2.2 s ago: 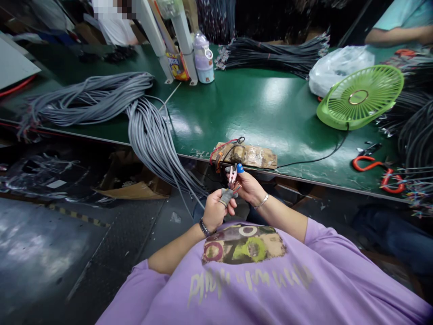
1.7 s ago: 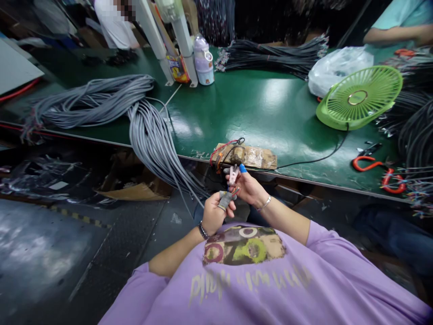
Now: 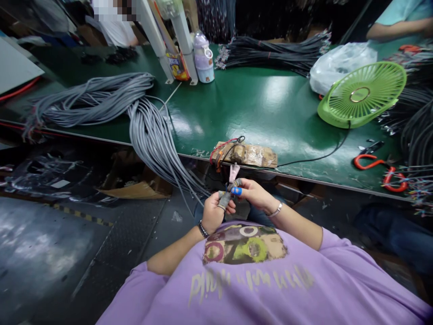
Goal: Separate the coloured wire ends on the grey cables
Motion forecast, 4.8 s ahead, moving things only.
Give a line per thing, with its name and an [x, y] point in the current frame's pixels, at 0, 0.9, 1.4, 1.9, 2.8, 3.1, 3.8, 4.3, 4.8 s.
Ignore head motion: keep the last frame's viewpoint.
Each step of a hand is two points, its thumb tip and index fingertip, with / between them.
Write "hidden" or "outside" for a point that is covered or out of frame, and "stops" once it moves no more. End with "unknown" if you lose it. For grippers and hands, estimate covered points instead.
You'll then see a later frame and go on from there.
right hand: [233, 188]/[233, 189] [238, 164]/[231, 176] [237, 162]/[230, 172] [234, 194]/[234, 193] [230, 192]/[232, 192] [232, 188]/[235, 190] [229, 190]/[233, 193] [238, 165]/[231, 176] [236, 162]/[229, 173]

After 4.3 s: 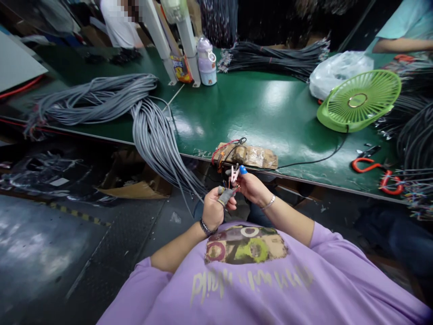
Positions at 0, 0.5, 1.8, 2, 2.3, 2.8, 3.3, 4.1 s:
left hand: [231, 191]/[231, 195] [235, 189]/[233, 193] [235, 201]/[233, 206] [235, 205]/[231, 209] [234, 201]/[231, 205] [227, 196]/[226, 198] [226, 193]/[225, 197] [236, 189]/[232, 194]
right hand: [240, 166]/[233, 177] [238, 163]/[231, 174] [234, 199]/[234, 198] [231, 200]/[231, 198] [230, 196]/[231, 194] [230, 195]/[232, 195] [241, 179]/[237, 187] [238, 162]/[231, 173]

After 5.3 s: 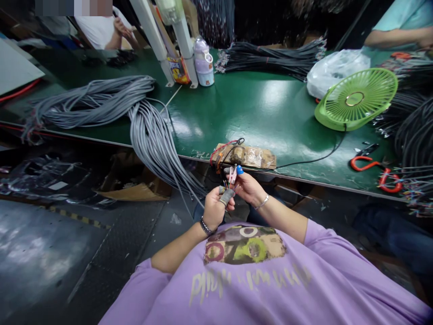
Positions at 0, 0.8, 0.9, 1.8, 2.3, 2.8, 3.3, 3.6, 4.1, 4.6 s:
left hand: [231, 191]/[231, 195] [226, 191]/[226, 195] [227, 190]/[226, 194] [228, 194]/[228, 198] [236, 200]/[233, 204] [230, 192]/[230, 196] [235, 190]/[232, 195] [231, 193]/[229, 198] [226, 193]/[226, 197] [230, 188]/[229, 192]
right hand: [235, 165]/[229, 173] [235, 167]/[230, 174] [235, 166]/[231, 176] [237, 181]/[232, 187] [231, 196]/[231, 195] [235, 168]/[229, 177] [237, 165]/[229, 174] [241, 169]/[233, 183] [232, 191]/[235, 192] [236, 164]/[229, 174]

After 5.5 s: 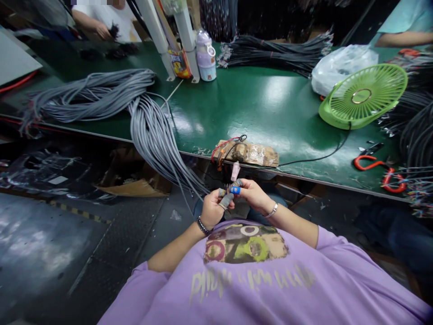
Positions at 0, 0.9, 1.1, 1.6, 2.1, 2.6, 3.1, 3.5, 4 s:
grey cable with coloured wire ends: [202, 200] [200, 198] [199, 197] [203, 198] [203, 197] [200, 193] [199, 192] [201, 194] [187, 213]
left hand: [235, 195]/[231, 200] [229, 191]/[227, 196] [227, 191]/[227, 194] [232, 186]/[231, 190] [233, 185]/[231, 190] [228, 186]/[227, 190] [226, 182]/[225, 187] [230, 184]/[228, 187] [222, 190]/[224, 188]
right hand: [232, 190]/[233, 191] [232, 188]/[236, 190] [236, 183]/[236, 187] [240, 165]/[235, 177] [240, 159]/[231, 170] [236, 163]/[230, 171] [237, 164]/[231, 169] [238, 163]/[231, 168] [245, 172]/[242, 180]

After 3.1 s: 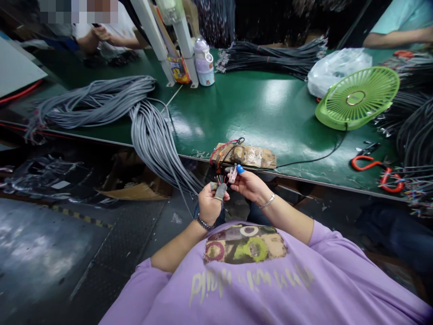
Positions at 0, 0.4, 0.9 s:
grey cable with coloured wire ends: [198, 194] [199, 197] [186, 216]
left hand: [224, 184]/[223, 189] [228, 186]/[226, 190] [220, 193]/[223, 190]
right hand: [235, 166]/[230, 171] [236, 166]/[229, 171] [243, 174]/[240, 182]

